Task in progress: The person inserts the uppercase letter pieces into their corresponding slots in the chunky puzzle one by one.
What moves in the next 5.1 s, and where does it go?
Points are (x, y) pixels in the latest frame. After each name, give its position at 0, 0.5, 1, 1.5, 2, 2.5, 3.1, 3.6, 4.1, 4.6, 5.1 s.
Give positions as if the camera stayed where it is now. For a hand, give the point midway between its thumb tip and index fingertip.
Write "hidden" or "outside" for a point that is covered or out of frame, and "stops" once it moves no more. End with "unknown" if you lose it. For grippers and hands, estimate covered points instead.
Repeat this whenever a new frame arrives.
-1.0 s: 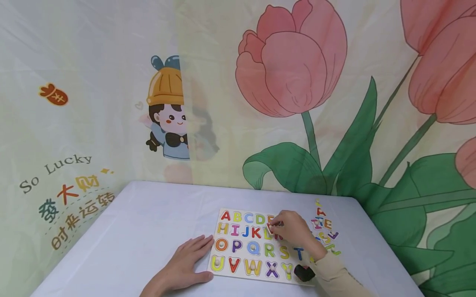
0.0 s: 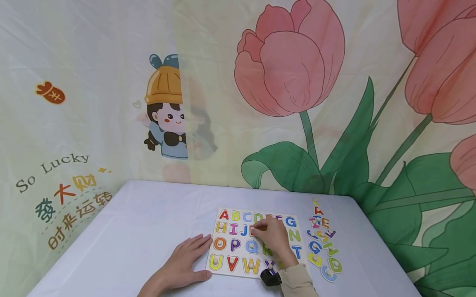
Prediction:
pink letter I piece: (316, 222) (316, 222) (316, 222) (315, 222) (315, 222) (312, 221) (289, 210) (239, 224) (233, 228) stops
right hand: (250, 230) (249, 231) (252, 229) (305, 218) (314, 222) (313, 221) (288, 211) (238, 222) (230, 228) stops

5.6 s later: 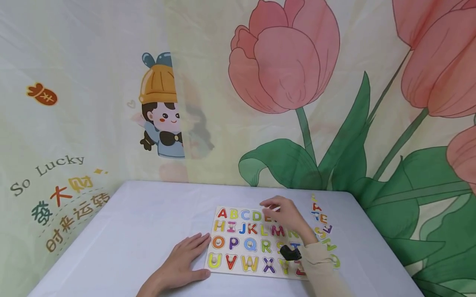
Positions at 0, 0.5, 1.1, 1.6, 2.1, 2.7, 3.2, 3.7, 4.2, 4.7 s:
red letter A piece: (315, 208) (315, 208) (315, 207) (313, 204) (277, 201) (229, 206) (222, 212) stops
right hand: (261, 210) (314, 203) (317, 208) (313, 204) (277, 201) (228, 206) (221, 211) stops

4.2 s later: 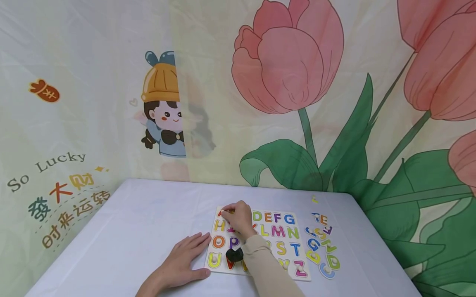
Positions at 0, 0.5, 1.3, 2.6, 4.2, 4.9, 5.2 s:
yellow-green letter L piece: (315, 200) (315, 200) hidden (315, 200) (264, 229) stops
right hand: (220, 212) (220, 212) (299, 193) (313, 201) (261, 231) (260, 231) (270, 225)

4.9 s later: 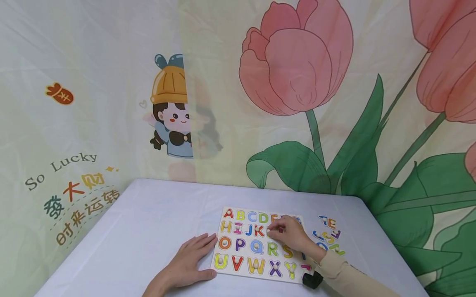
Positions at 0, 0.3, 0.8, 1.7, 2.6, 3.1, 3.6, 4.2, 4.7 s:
blue letter T piece: (324, 220) (324, 220) (323, 220) (322, 219) (302, 242) (301, 248) stops
right hand: (266, 233) (276, 227) (314, 217) (322, 220) (302, 245) (300, 252) (299, 254) (303, 248) (320, 233)

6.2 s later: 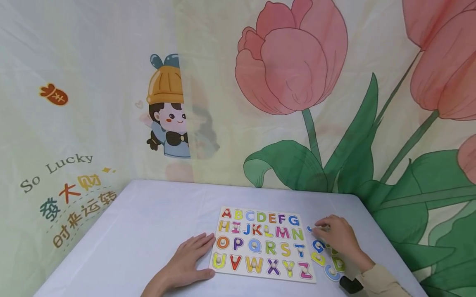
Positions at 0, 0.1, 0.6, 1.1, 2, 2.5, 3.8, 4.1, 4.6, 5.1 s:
blue letter J piece: (312, 229) (312, 229) (307, 229) (280, 230) (246, 230) stops
yellow letter S piece: hidden hidden hidden hidden (324, 234) (324, 234) (318, 232) (303, 236) (285, 247) (284, 249)
right hand: (313, 231) (313, 232) (307, 231) (278, 233) (245, 230) (262, 224) (316, 233) (301, 237) (283, 249) (281, 251)

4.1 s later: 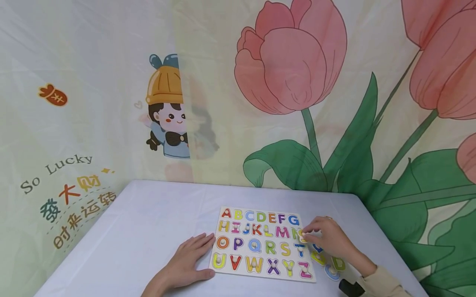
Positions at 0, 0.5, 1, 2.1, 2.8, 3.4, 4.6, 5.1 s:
yellow letter S piece: (303, 236) (285, 247) stops
blue letter G piece: (318, 247) (318, 247) (318, 247) (318, 247) (317, 245) (297, 221) (294, 219) (293, 218)
right hand: (301, 237) (283, 249) (281, 251) (311, 236) (316, 247) (298, 224) (299, 224) (313, 257)

